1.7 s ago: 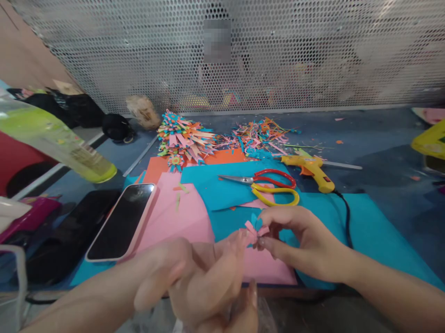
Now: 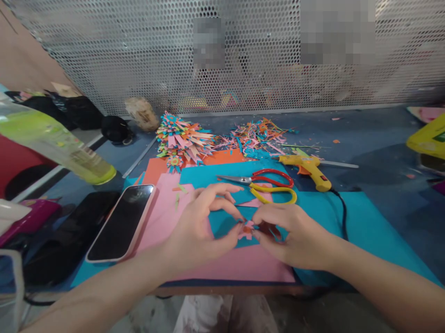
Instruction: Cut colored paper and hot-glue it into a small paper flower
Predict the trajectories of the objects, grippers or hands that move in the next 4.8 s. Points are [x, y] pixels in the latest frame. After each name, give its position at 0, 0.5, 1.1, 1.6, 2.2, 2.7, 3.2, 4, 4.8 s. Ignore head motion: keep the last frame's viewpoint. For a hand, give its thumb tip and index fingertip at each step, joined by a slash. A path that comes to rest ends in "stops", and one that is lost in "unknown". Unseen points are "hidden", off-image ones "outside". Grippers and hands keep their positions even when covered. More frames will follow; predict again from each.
left hand: [239, 224]/[241, 201] [238, 223]/[241, 212] [235, 219]/[243, 212] [235, 220]/[239, 216] [237, 221]/[240, 217] [236, 219]/[239, 209] [239, 227]/[246, 203] [238, 227]/[246, 195] [236, 220]/[241, 208]

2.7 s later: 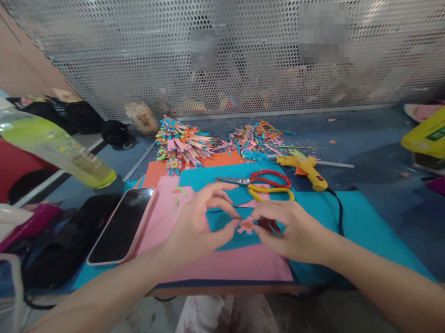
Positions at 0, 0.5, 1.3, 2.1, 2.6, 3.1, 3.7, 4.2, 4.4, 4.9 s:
small pink paper flower: [246, 225] [246, 228] [247, 227] [247, 224] [246, 225] [248, 226] [247, 227] [251, 209] [253, 199] [261, 186]
left hand: [234, 219]/[237, 209] [237, 227]/[243, 204] [236, 227]/[243, 195] [234, 220]/[239, 208] [237, 221]/[237, 217] [234, 219]/[243, 201] [236, 219]/[241, 193] [233, 216]/[234, 180] [230, 206]/[234, 182] [238, 218]/[246, 181]
right hand: [257, 226]/[254, 232] [257, 230]/[254, 235] [256, 230]/[257, 237] [256, 226]/[253, 231] [256, 227]/[255, 233] [255, 226]/[253, 230] [254, 225]/[253, 231] [255, 209]/[260, 215] [257, 199]/[264, 206] [263, 186]/[270, 193]

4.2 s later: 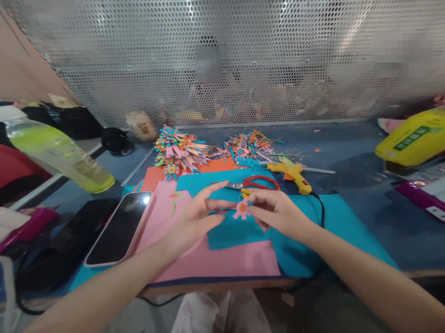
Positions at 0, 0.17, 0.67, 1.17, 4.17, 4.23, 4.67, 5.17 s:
small pink paper flower: [242, 209] [244, 201] [251, 189] [248, 194] [241, 226] [242, 225] [239, 227] [242, 226]
left hand: [226, 215]/[227, 184] [224, 207]/[227, 185] [231, 219]/[238, 184] [227, 202]/[223, 172] [227, 250]/[243, 245] [228, 252]/[245, 244] [226, 252]/[239, 216] [227, 254]/[217, 183]
right hand: [245, 209]/[250, 214] [247, 200]/[254, 207] [253, 188]/[260, 195] [253, 194]/[253, 197] [262, 238]/[247, 229] [262, 238]/[248, 229] [263, 239]/[247, 231] [265, 233]/[250, 229]

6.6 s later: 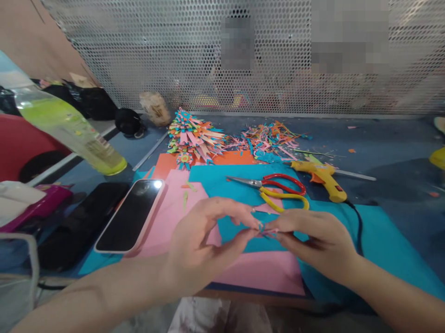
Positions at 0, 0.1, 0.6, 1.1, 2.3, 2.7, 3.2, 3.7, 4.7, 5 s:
small pink paper flower: [266, 233] [268, 237] [273, 248] [275, 247] [267, 225] [261, 231] [262, 229] [261, 228] [261, 225] [260, 225]
left hand: [249, 235]/[252, 221] [248, 241]/[259, 235] [256, 256]/[280, 259] [257, 255]/[279, 253] [247, 229]/[247, 198] [253, 222]/[245, 186] [253, 223]/[246, 189] [253, 220]/[243, 188] [254, 215]/[244, 188] [255, 214]/[244, 187]
right hand: [276, 234]/[268, 235] [280, 235]/[269, 237] [289, 242]/[271, 239] [289, 238]/[272, 238] [278, 226]/[284, 238] [272, 234]/[278, 246] [271, 233]/[281, 245] [271, 231]/[283, 243] [266, 228]/[268, 235] [266, 228]/[268, 236]

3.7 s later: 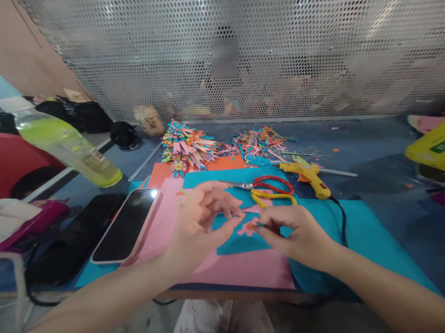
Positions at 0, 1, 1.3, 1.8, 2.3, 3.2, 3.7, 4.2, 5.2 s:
small pink paper flower: [250, 227] [249, 224] [248, 223] [249, 220] [259, 200] [266, 189] [262, 191] [261, 190] [255, 210]
tapered pink paper scrap: [255, 208] [255, 208] [255, 208] [255, 208] [255, 208] [255, 208] [255, 208] [255, 208] [232, 208]
left hand: [239, 218]/[228, 190] [241, 214]/[232, 190] [242, 214]/[231, 189] [238, 208]/[229, 186] [238, 204]/[230, 188] [241, 211]/[251, 207] [264, 299]/[293, 288] outside [212, 202]/[223, 196]
right hand: [259, 228]/[269, 238] [254, 226]/[257, 233] [254, 227]/[257, 234] [255, 223]/[259, 231] [263, 201]/[269, 210] [269, 190]/[273, 198] [267, 191]/[273, 198] [265, 192]/[269, 200] [259, 210]/[254, 212]

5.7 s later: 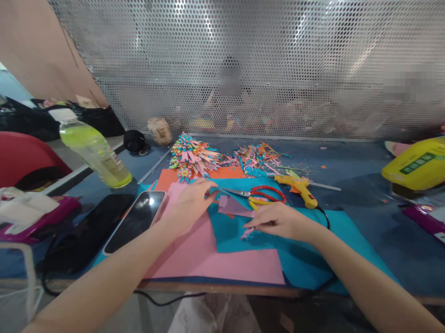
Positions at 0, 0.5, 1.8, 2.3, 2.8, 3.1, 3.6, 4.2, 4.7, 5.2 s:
small pink paper flower: [248, 232] [250, 244] stops
yellow hot glue gun: [297, 186] [297, 186] [297, 186] [297, 186] [297, 186] [294, 182] [295, 171] [264, 175] stops
scissors with red and yellow handles: [257, 196] [257, 196] [257, 187] [257, 191] [256, 194] stops
tapered pink paper scrap: [233, 206] [232, 205] [207, 186] [207, 186] [207, 186] hidden hidden hidden hidden hidden
left hand: [217, 192]/[219, 187] [227, 212]/[225, 176] [227, 208]/[232, 205] unknown
right hand: [257, 230]/[245, 230] [259, 217]/[246, 216] [267, 193]/[259, 188] unknown

